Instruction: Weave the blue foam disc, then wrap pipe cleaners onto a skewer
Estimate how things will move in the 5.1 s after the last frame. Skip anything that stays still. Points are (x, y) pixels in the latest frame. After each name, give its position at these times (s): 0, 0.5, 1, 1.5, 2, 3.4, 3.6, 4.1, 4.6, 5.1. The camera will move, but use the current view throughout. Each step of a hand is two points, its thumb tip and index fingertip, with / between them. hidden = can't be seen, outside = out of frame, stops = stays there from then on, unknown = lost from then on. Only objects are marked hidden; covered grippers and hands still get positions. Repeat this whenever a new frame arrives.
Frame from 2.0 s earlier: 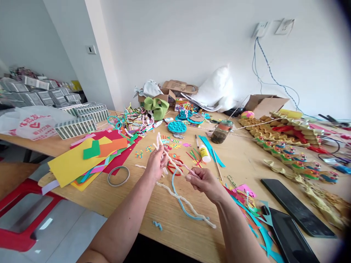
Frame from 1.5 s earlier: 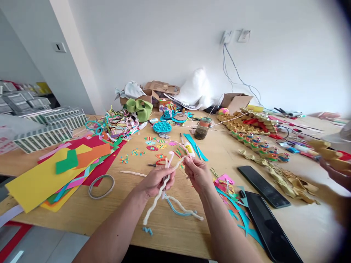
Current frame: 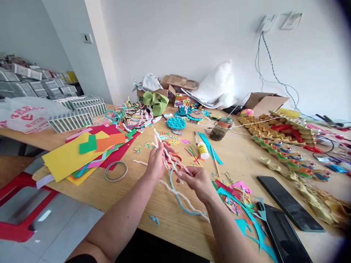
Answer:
bundle of white pipe cleaners: (163, 151) (162, 150) (162, 151) (167, 150) (167, 151) (168, 152) (167, 153) (165, 152) (176, 160) (165, 155)
pale pink pipe cleaner: (180, 165) (184, 163) (184, 164) (191, 157) (189, 161) (183, 166) (182, 170) (178, 165) (183, 166) (177, 164)
left hand: (164, 142)/(167, 147) (161, 141)/(164, 146) (160, 141)/(163, 145) (170, 146)/(177, 143) (167, 144)/(174, 140) (170, 146)/(174, 147) (170, 146)/(173, 149) (167, 145)/(168, 147) (182, 153)/(186, 159) (169, 146)/(170, 151)
right hand: (176, 173)/(178, 180) (182, 168)/(181, 176) (180, 172)/(180, 174) (181, 166)/(182, 164) (179, 168)/(180, 166) (177, 168)/(179, 176) (174, 172)/(174, 180) (181, 165)/(177, 176) (182, 164)/(180, 174) (181, 169)/(181, 173)

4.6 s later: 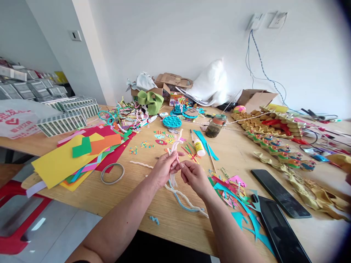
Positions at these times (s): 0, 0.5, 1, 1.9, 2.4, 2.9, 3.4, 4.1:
bundle of white pipe cleaners: (173, 159) (162, 154) (162, 150) (165, 154) (163, 152) (174, 163) (176, 164) (166, 154)
pale pink pipe cleaner: (180, 164) (174, 162) (173, 163) (175, 164) (173, 160) (195, 157) (200, 156) (188, 153)
left hand: (179, 152)/(183, 158) (166, 145)/(167, 150) (163, 142)/(168, 142) (168, 147)/(171, 149) (165, 144)/(168, 146) (183, 161)/(183, 166) (185, 166)/(185, 170) (172, 150)/(174, 152)
right hand: (179, 163)/(177, 172) (179, 168)/(179, 172) (177, 166)/(178, 169) (179, 166)/(180, 173) (179, 165)/(183, 172) (202, 152)/(201, 156) (207, 152)/(203, 154) (199, 154)/(197, 156)

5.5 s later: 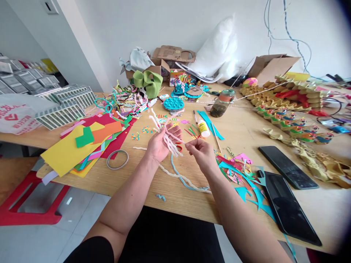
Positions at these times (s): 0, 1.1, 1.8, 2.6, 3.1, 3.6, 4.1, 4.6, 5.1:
bundle of white pipe cleaners: (166, 136) (127, 126) (129, 138) (121, 158) (113, 161) (118, 159) (140, 161) (147, 166) (144, 154)
pale pink pipe cleaner: (181, 141) (179, 124) (183, 135) (174, 135) stops
short white pipe cleaner: (140, 148) (140, 148) (140, 148) (140, 148) (140, 148) (138, 142) (149, 163) (142, 166) (142, 164)
left hand: (166, 127)/(173, 124) (128, 116)/(129, 114) (132, 133)/(132, 133) (126, 155)/(125, 157) (117, 154)/(116, 157) (124, 152)/(126, 154) (146, 153)/(154, 156) (156, 155)/(166, 157) (146, 145)/(150, 146)
right hand: (185, 144)/(187, 147) (193, 139)/(192, 141) (193, 142)/(191, 142) (142, 182)/(143, 196) (153, 156)/(153, 159) (166, 145)/(164, 147) (175, 142)/(172, 148) (162, 144)/(162, 150) (164, 150)/(162, 150)

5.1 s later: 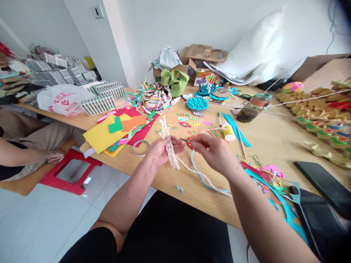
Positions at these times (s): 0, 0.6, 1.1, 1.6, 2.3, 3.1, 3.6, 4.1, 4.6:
bundle of white pipe cleaners: (169, 146) (170, 147) (172, 148) (171, 148) (170, 149) (169, 151) (160, 143) (158, 139) (159, 138)
red-handled scissors: (190, 142) (190, 142) (190, 142) (190, 142) (190, 142) (190, 142) (193, 142) (202, 133) (194, 153)
left hand: (171, 138)/(176, 139) (171, 138)/(178, 138) (174, 141)/(179, 138) (174, 141)/(179, 138) (172, 141)/(175, 139) (171, 141)/(175, 139) (161, 136)/(164, 134) (158, 132)/(161, 131) (163, 129)/(164, 132)
right hand: (191, 144)/(188, 145) (179, 163)/(181, 169) (177, 163)/(181, 170) (179, 162)/(181, 171) (178, 163)/(182, 175) (177, 165)/(181, 174) (201, 142)/(195, 140) (209, 137)/(204, 137) (194, 154)/(198, 158)

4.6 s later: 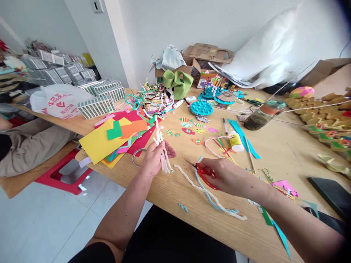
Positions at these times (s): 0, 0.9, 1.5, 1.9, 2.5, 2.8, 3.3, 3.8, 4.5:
bundle of white pipe cleaners: (163, 150) (164, 154) (163, 154) (164, 155) (167, 157) (168, 157) (169, 158) (170, 159) (173, 163)
red-handled scissors: (202, 171) (186, 182) (184, 182) (184, 181) (184, 182) (184, 183) (186, 186) (189, 188) (191, 193)
left hand: (167, 141)/(168, 144) (171, 147)/(172, 149) (170, 148)/(171, 151) (170, 148)/(171, 151) (173, 150)/(174, 153) (174, 150)/(175, 153) (175, 152)/(175, 155) (175, 153)/(176, 156) (179, 157)/(180, 159)
right hand: (202, 172)/(206, 176) (184, 182)/(195, 184) (184, 182)/(194, 184) (184, 182)/(193, 184) (183, 184)/(193, 183) (184, 184)/(192, 185) (188, 186)/(195, 187) (191, 188)/(197, 189) (190, 193)/(200, 195)

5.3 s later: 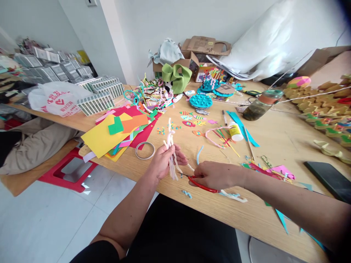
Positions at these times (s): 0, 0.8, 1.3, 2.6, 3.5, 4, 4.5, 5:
bundle of white pipe cleaners: (171, 153) (161, 147) (169, 163) (173, 165) (169, 165) (161, 154) (173, 153) (176, 153)
red-handled scissors: (196, 182) (196, 182) (199, 178) (197, 186) (208, 183) (205, 175) (203, 165) (203, 169)
left hand: (177, 146)/(178, 149) (162, 141)/(164, 140) (171, 153)/(175, 152) (176, 155)/(181, 156) (175, 159)/(177, 162) (162, 148)/(166, 147) (172, 145)/(175, 143) (175, 144)/(178, 141)
right hand: (189, 180)/(208, 191) (196, 183)/(201, 181) (200, 181)/(201, 178) (196, 188)/(199, 186) (205, 183)/(211, 189) (199, 171)/(195, 181) (191, 167)/(194, 168) (189, 173)/(194, 168)

